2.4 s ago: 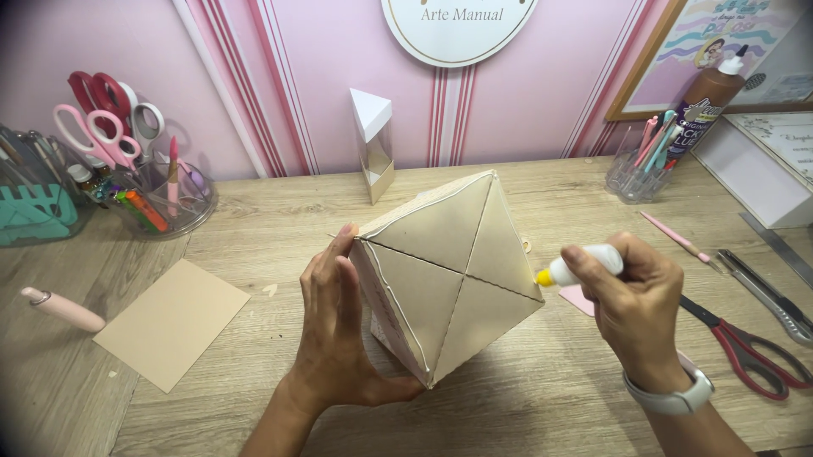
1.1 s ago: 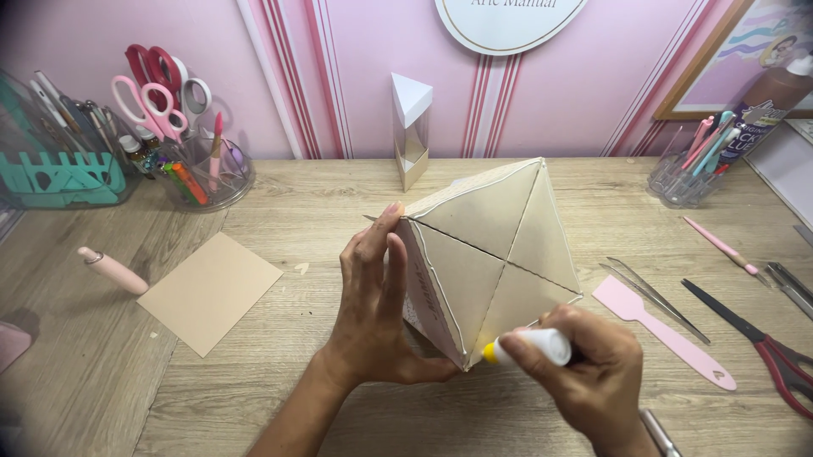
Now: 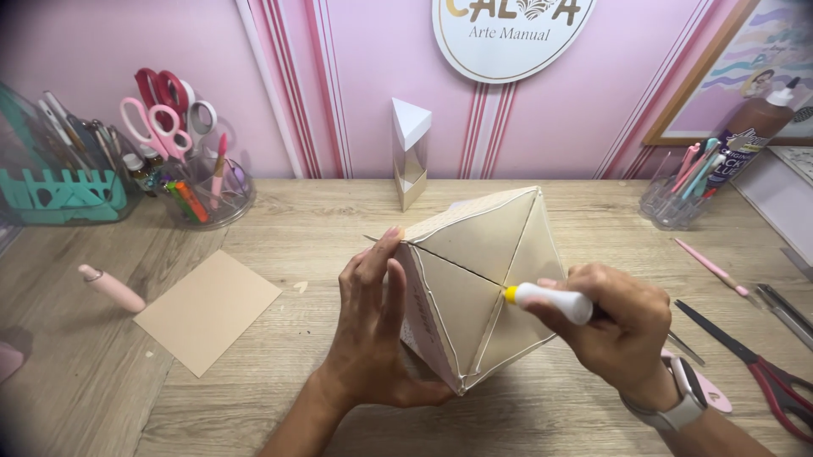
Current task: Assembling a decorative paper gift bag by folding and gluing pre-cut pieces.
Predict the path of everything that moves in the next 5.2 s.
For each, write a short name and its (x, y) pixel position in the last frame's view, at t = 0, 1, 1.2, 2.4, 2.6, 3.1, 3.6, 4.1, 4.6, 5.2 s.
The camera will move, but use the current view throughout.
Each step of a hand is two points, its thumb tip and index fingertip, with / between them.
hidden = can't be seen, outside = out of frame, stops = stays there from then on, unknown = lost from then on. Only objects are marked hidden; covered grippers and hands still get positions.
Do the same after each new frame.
small white glue bottle with yellow tip: (551, 302) (470, 237) (513, 250) (587, 215) (584, 270) (618, 318) (603, 321) (558, 319) (493, 291) (508, 244)
right hand: (526, 306)/(546, 295) (443, 255)/(472, 243) (480, 255)/(520, 259) (567, 208)/(606, 236) (569, 264)/(599, 287) (601, 312)/(625, 324) (588, 316)/(602, 310) (539, 318)/(567, 326) (457, 303)/(488, 290) (479, 255)/(503, 240)

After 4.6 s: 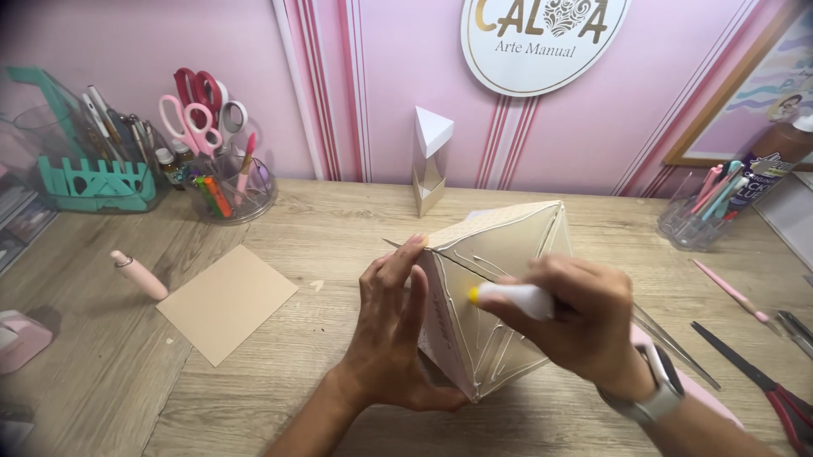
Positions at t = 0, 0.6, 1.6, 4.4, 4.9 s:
small white glue bottle with yellow tip: (514, 300) (531, 255) (615, 273) (712, 224) (712, 224)
beige cardstock square: (227, 303) (227, 303) (227, 303) (658, 379) (535, 342)
left hand: (480, 388)/(416, 274) (478, 396)/(416, 277) (475, 387)/(409, 268) (459, 389)/(409, 271) (471, 394)/(420, 291)
right hand: (478, 309)/(510, 298) (503, 264)/(527, 250) (594, 265)/(642, 297) (686, 390)/(706, 307) (624, 337)/(624, 332)

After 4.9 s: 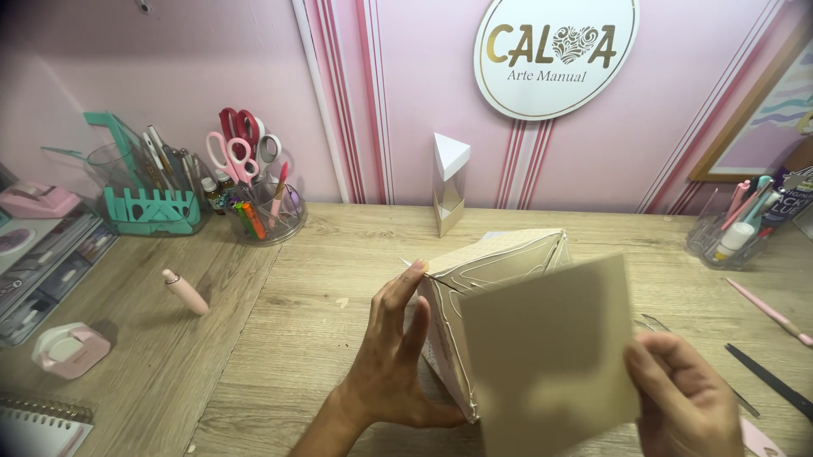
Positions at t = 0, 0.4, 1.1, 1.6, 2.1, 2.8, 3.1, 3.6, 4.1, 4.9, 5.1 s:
beige cardstock square: (550, 359) (697, 443) (525, 338) (525, 331) (516, 323) (504, 327) (502, 328) (503, 330) (503, 332) (480, 308) (483, 309)
left hand: (478, 408)/(422, 304) (481, 408)/(420, 301) (476, 406)/(430, 312) (473, 409)/(450, 311) (474, 408)/(447, 306) (475, 404)/(445, 306) (473, 407)/(443, 307) (472, 406)/(443, 310) (471, 409)/(444, 310) (449, 397)/(419, 286) (450, 398)/(419, 286)
right hand: (639, 354)/(639, 350) outside/(752, 416) (597, 305)/(603, 278) (594, 299)/(601, 271) (582, 297)/(593, 268) (572, 333)/(578, 280) (566, 333)/(572, 290) (566, 325)/(563, 265) (553, 330)/(560, 259) (567, 381)/(579, 318) (579, 361)/(586, 335)

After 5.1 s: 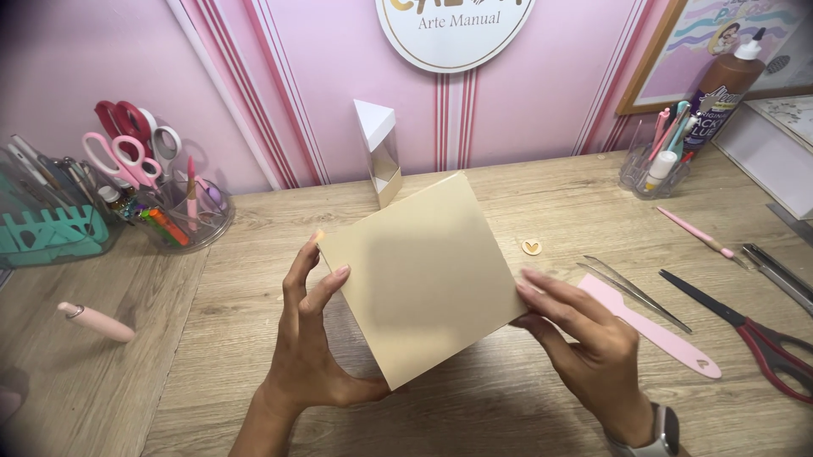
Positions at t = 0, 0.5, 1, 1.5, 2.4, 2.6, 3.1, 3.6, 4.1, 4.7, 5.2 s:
beige paper gift bag with crossed dividers: (423, 282) (420, 282) (425, 282) (426, 284) (443, 299) (447, 301) (445, 276) (446, 285) stops
beige cardstock square: (424, 281) (419, 281) (429, 281) (430, 284) (455, 312) (461, 328) (464, 338) (454, 353) stops
left hand: (400, 378)/(342, 273) (393, 378)/(337, 271) (402, 376)/(342, 272) (400, 376)/(344, 274) (423, 399)/(378, 308) (429, 411)/(398, 333) (406, 357)/(413, 361) (395, 350)/(382, 321) (395, 346)/(386, 326) (431, 336)/(366, 320) (408, 341)/(362, 327)
right hand: (522, 317)/(525, 291) (558, 330)/(587, 316) (630, 283)/(622, 319) (416, 456)/(437, 414) (529, 278)/(546, 222) (507, 255)/(529, 203) (518, 296)/(549, 236) (526, 322)/(549, 276) (520, 324)/(544, 280) (469, 334)/(555, 269) (524, 321)/(560, 269)

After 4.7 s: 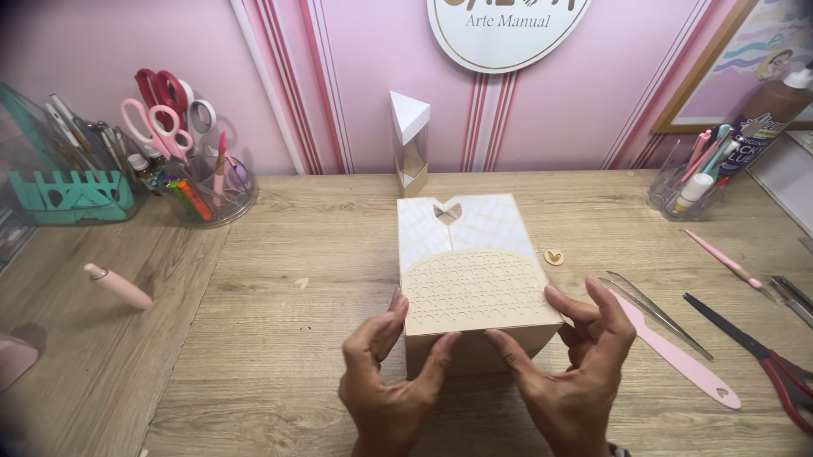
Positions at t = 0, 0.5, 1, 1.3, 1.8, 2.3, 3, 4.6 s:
left hand: (455, 339)/(393, 316) (433, 342)/(390, 323) (507, 362)/(509, 346) (509, 335)/(506, 334) (513, 331)/(508, 325) (513, 334)/(498, 338) (510, 339)/(499, 335) (356, 283)/(377, 280)
right hand: (492, 341)/(590, 285) (551, 334)/(594, 285) (533, 408)/(536, 346) (529, 399)/(542, 335) (570, 350)/(617, 310) (541, 334)/(598, 306) (650, 332)/(687, 318) (715, 383)/(726, 422)

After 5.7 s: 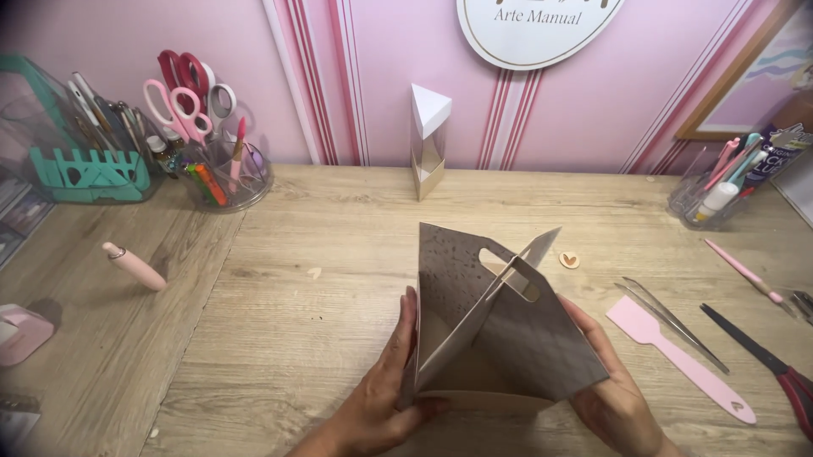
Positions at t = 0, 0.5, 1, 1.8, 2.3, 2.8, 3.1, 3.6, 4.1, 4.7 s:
beige paper gift bag with crossed dividers: (493, 328) (497, 326) (496, 336) (499, 325) (497, 318) (494, 304) (509, 298) (517, 303) (490, 293) (496, 296)
left hand: (448, 405)/(404, 297) (458, 419)/(407, 298) (422, 420)/(403, 380) (422, 395)/(406, 405) (375, 346)/(385, 334) (404, 350)/(404, 342) (413, 367)/(408, 372) (413, 373)/(408, 381) (431, 421)/(416, 414) (418, 371)/(408, 366)
right hand: (580, 356)/(557, 302) (571, 296)/(523, 275) (555, 419)/(583, 394) (545, 406)/(550, 405) (561, 418)/(575, 424) (556, 402)/(550, 358) (550, 389)/(569, 395) (548, 395)/(564, 397) (568, 343)/(577, 333) (541, 395)/(556, 385)

